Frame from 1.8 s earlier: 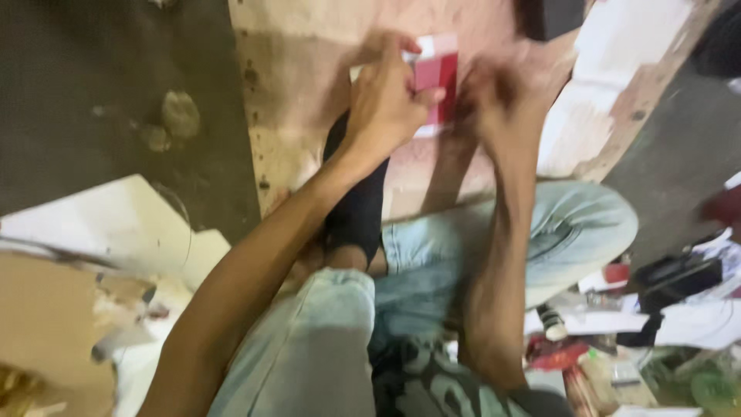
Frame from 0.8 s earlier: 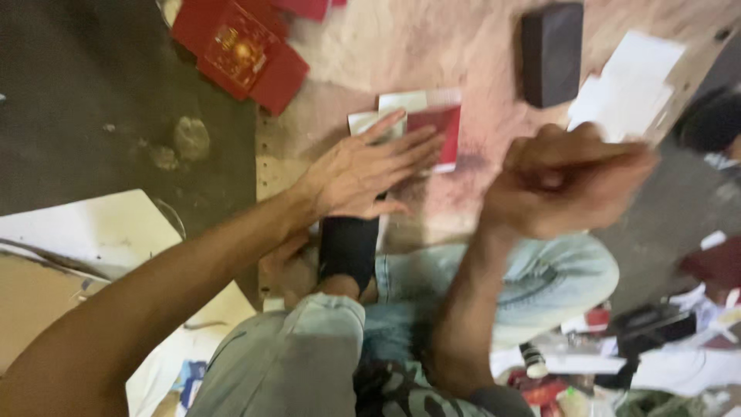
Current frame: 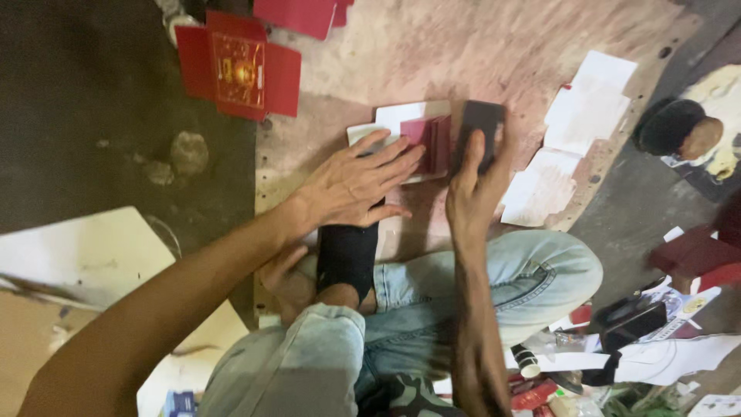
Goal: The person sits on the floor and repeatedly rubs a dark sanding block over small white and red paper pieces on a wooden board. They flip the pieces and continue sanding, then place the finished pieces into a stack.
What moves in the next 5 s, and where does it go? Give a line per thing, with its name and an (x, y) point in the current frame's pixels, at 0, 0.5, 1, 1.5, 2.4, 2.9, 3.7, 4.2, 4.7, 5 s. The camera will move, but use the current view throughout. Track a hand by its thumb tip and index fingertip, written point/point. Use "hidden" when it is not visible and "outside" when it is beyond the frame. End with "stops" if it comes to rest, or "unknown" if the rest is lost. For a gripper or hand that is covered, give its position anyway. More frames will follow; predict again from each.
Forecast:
dark sanding block: (479, 133) (457, 119) (517, 69) (529, 63) stops
bunch of red and white paper pieces: (408, 139) (403, 140) (410, 142) (408, 187) (375, 186) (374, 188) (405, 136) (371, 151) (399, 145) (406, 141)
left hand: (407, 215)/(410, 160) (397, 215)/(401, 162) (430, 184)/(401, 122) (381, 190)/(400, 166) (338, 206)/(372, 178) (337, 209)/(365, 184) (392, 182)/(396, 149) (366, 166)/(363, 151) (410, 169)/(392, 159) (415, 156)/(396, 149)
right hand: (464, 135)/(496, 112) (445, 136)/(475, 109) (481, 118)/(508, 93) (427, 196)/(433, 172) (399, 230)/(414, 135) (396, 223)/(413, 145) (420, 169)/(423, 152) (366, 184)/(376, 159) (415, 180)/(420, 143) (435, 178)/(426, 140)

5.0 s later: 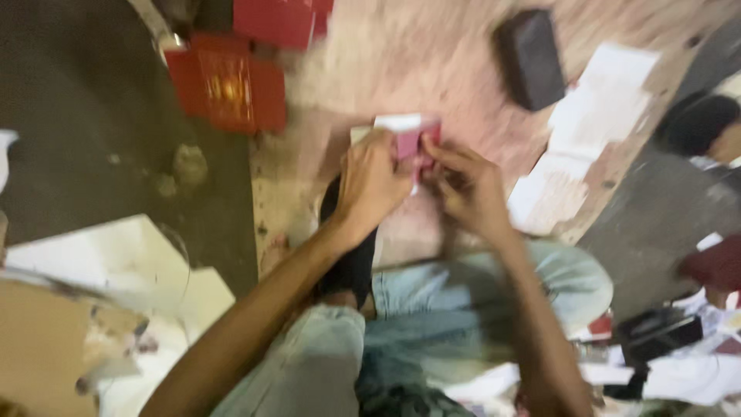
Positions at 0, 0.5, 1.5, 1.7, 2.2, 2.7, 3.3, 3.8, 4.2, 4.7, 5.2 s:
dark sanding block: (531, 59) (531, 59) (531, 59) (531, 59) (531, 59) (465, 128) (437, 134) (446, 156) (512, 70) stops
bunch of red and white paper pieces: (405, 144) (408, 147) (388, 134) (404, 146) (401, 140) (401, 142) (387, 135) (402, 147) (399, 148) outside outside
bunch of red and white paper pieces: (227, 85) (227, 85) (227, 85) (227, 85) (227, 85) (227, 85) (227, 85) (227, 85) (227, 85) (226, 69) (283, 47)
left hand: (416, 158)/(395, 151) (425, 151)/(402, 140) (371, 160)/(396, 111) (392, 221)/(421, 172) (398, 220)/(416, 161) (405, 216)/(416, 161) (400, 210)/(405, 166) (389, 200)/(385, 157) (428, 183)/(391, 119) (310, 116)/(270, 71) (256, 54)/(269, 27)
right hand: (436, 182)/(425, 143) (516, 120)/(546, 95) (407, 168)/(425, 150) (463, 171)/(477, 156) (450, 105)/(489, 97) (470, 114)/(512, 89) (446, 137)/(485, 109) (428, 161)/(454, 131) (476, 126)/(499, 99) outside outside

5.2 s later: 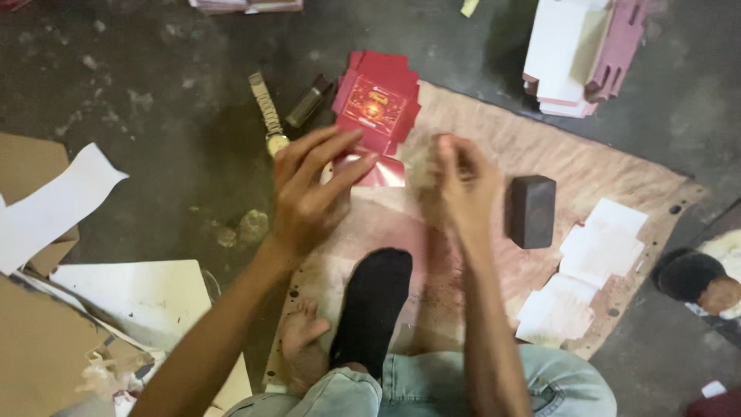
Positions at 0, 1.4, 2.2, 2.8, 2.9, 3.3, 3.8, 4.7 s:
bunch of red and white paper pieces: (368, 171) (460, 252) (419, 272) (402, 282) (398, 280) (428, 263) (427, 247) (427, 243)
left hand: (343, 170)/(362, 157) (431, 257)/(443, 231) (392, 274)/(412, 244) (359, 283)/(388, 270) (360, 285)/(390, 271) (386, 283)/(409, 262) (420, 268)/(418, 242) (415, 292)/(453, 268)
right hand: (448, 141)/(448, 135) (454, 260)/(509, 232) (432, 281)/(462, 253) (432, 311)/(435, 245) (429, 310)/(439, 247) (450, 272)/(454, 269) (440, 268)/(451, 255) (436, 266)/(448, 239)

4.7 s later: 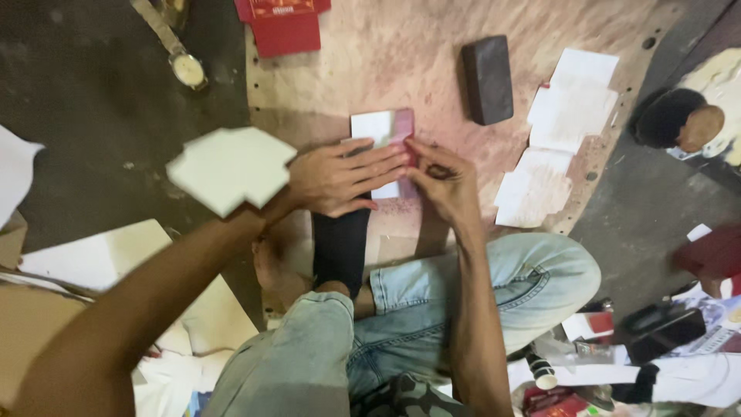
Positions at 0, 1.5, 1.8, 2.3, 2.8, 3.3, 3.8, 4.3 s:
dark sanding block: (487, 80) (487, 80) (487, 80) (487, 80) (487, 80) (448, 132) (440, 138) (413, 134)
bunch of red and white paper pieces: (384, 148) (379, 141) (382, 144) (385, 148) (401, 142) (387, 150) stops
left hand: (382, 203)/(414, 167) (399, 253)/(419, 195) (399, 249)/(418, 193) (388, 191)/(388, 128) (406, 200)/(422, 128) (401, 199)/(395, 125) (390, 201)/(377, 126) (379, 175)/(364, 123)
right hand: (402, 173)/(410, 142) (433, 77)/(456, 43) (439, 94)/(454, 70) (404, 152)/(414, 137) (405, 128)/(470, 73) (444, 115)/(479, 85) (424, 141)/(451, 112) (418, 142)/(425, 106)

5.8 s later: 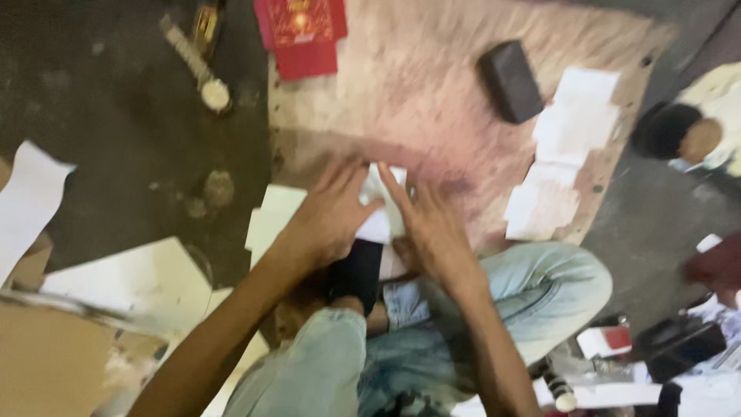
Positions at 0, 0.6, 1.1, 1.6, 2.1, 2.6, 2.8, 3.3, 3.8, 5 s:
bunch of red and white paper pieces: (382, 202) (416, 167) (407, 163) (389, 168) (413, 160) (414, 168) (416, 164) (418, 164) (413, 163) (410, 160)
left hand: (342, 231)/(369, 199) (388, 197)/(402, 166) (404, 184)/(395, 165) (379, 180)/(380, 166) (420, 176)/(403, 142) (418, 173)/(399, 135) (428, 169)/(404, 131) (434, 163)/(415, 122) (392, 195)/(415, 150) (417, 230)/(421, 178)
right hand: (404, 242)/(398, 167) (447, 180)/(457, 173) (412, 192)/(417, 184) (390, 195)/(396, 167) (441, 192)/(432, 157) (493, 115)/(509, 100) (536, 130)/(549, 117) (506, 158)/(501, 153) (410, 185)/(428, 182) (488, 99)/(528, 70)

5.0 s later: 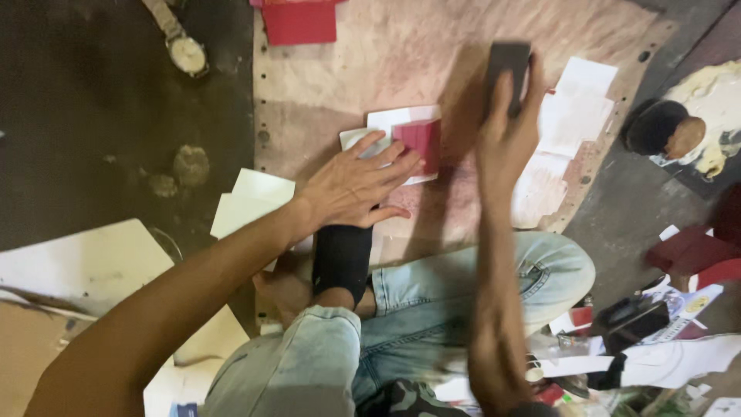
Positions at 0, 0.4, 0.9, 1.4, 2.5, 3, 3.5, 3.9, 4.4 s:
dark sanding block: (507, 76) (443, 142) (451, 144) (434, 135) (509, 75) stops
bunch of red and white paper pieces: (402, 141) (397, 138) (398, 144) (388, 146) (374, 196) (373, 190) (415, 152) (388, 154) (377, 153)
left hand: (405, 215)/(411, 162) (400, 215)/(401, 168) (390, 209)/(390, 166) (389, 188)/(379, 139) (334, 223)/(349, 192) (331, 208)/(365, 180) (383, 179)/(393, 148) (390, 169)/(379, 151) (369, 161)/(367, 149)
right hand: (487, 82)/(531, 55) (448, 148)/(476, 123) (434, 147)/(459, 118) (432, 144)/(440, 110) (387, 225)/(419, 144) (385, 227)/(417, 157) (441, 160)/(451, 156) (391, 182)/(395, 168) (383, 181)/(392, 144)

